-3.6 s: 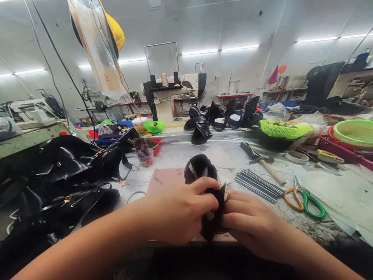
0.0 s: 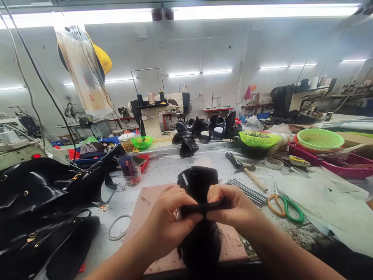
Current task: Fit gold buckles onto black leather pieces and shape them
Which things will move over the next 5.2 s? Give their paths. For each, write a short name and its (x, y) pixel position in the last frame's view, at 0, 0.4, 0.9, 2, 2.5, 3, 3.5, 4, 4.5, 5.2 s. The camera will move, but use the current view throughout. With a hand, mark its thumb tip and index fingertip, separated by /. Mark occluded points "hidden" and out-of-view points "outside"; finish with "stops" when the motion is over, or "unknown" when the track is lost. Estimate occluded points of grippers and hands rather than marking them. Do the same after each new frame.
black leather boot upper with gold buckle: (200, 215) (204, 217) (221, 224) (221, 251) (226, 244) (231, 252) (225, 248) (227, 250) (226, 249) (220, 250)
left hand: (195, 213)/(198, 217) (197, 212)/(200, 217) (221, 215)/(217, 199) (237, 237)/(218, 219) (215, 226)/(207, 224) unknown
right hand: (206, 216)/(219, 211) (211, 216)/(236, 216) (246, 229)/(251, 228) (251, 234)/(252, 240) (255, 233)/(253, 242) (256, 246)/(254, 248) (255, 248)/(237, 241) (257, 245)/(241, 247) (248, 242)/(236, 238) (239, 237)/(232, 238)

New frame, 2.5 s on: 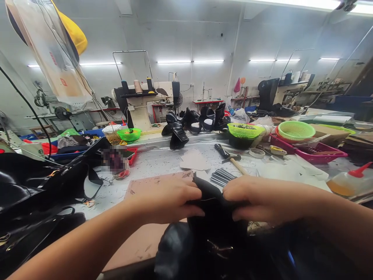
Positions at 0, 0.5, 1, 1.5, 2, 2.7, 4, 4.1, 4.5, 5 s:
black leather boot upper with gold buckle: (210, 229) (214, 237) (209, 233) (211, 234) (210, 234) (204, 235) (207, 219) (206, 219) (193, 213) (182, 210)
right hand: (236, 217)/(235, 226) (237, 228)/(235, 231) (236, 230)/(221, 226) (238, 227)/(224, 231) (230, 225)/(219, 223) (222, 222)/(216, 224) (217, 195)/(219, 196) (211, 194)/(216, 197) (215, 203)/(219, 206) (198, 210)/(197, 210)

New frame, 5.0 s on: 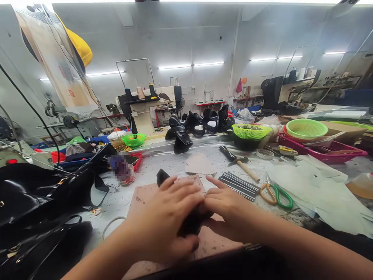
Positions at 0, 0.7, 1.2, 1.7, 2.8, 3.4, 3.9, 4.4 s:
black leather boot upper with gold buckle: (191, 219) (162, 233) (152, 260) outside (184, 229) (189, 222) (187, 227) (190, 233)
left hand: (180, 217)/(195, 201) (156, 252)/(160, 244) outside outside (163, 243)/(167, 226) (171, 248)/(177, 226) (164, 272)/(176, 269) (162, 272)/(176, 261)
right hand: (208, 219)/(207, 220) (184, 221)/(177, 216) outside outside/(207, 268) (191, 203)/(189, 196) (198, 184)/(203, 173) unknown

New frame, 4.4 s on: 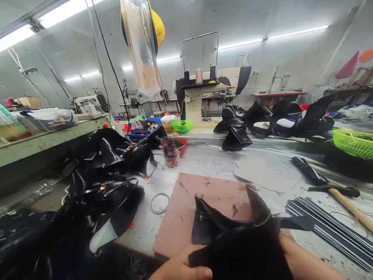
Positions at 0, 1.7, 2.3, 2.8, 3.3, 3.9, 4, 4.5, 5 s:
black leather boot upper with gold buckle: (242, 245) (230, 233) (236, 246) (238, 246) (235, 247) (232, 230) (235, 231) (200, 196) (191, 204)
left hand: (212, 273)/(222, 266) (200, 235)/(205, 228) (201, 244)/(208, 234) (199, 244)/(206, 234) (200, 241)/(206, 231) (190, 237)/(198, 231) (191, 237)/(199, 230) (225, 264)/(243, 260) (213, 229)/(220, 225)

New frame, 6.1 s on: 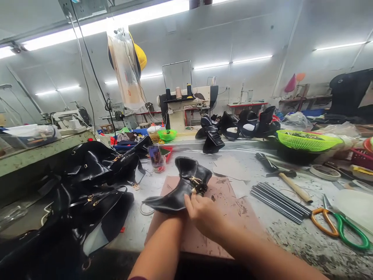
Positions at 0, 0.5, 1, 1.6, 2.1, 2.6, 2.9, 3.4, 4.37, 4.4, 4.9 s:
white stiffener sheet: (230, 168) (230, 168) (235, 164) (241, 160) (232, 167) (200, 182) (192, 200) (226, 220) (208, 225) (199, 228) hidden
white stiffener sheet: hidden hidden hidden (242, 168) (246, 180) (240, 181) (231, 173) stops
right hand: (195, 206)/(185, 195) (203, 187)/(200, 188) unknown

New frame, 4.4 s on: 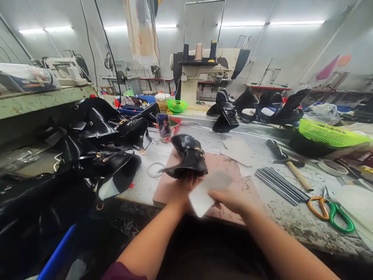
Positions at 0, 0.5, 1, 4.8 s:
black leather boot upper with gold buckle: (188, 158) (189, 157) (191, 156) (219, 159)
right hand: (213, 188)/(212, 195) (195, 162)/(196, 156) (197, 161)/(199, 155) (208, 169)/(208, 166)

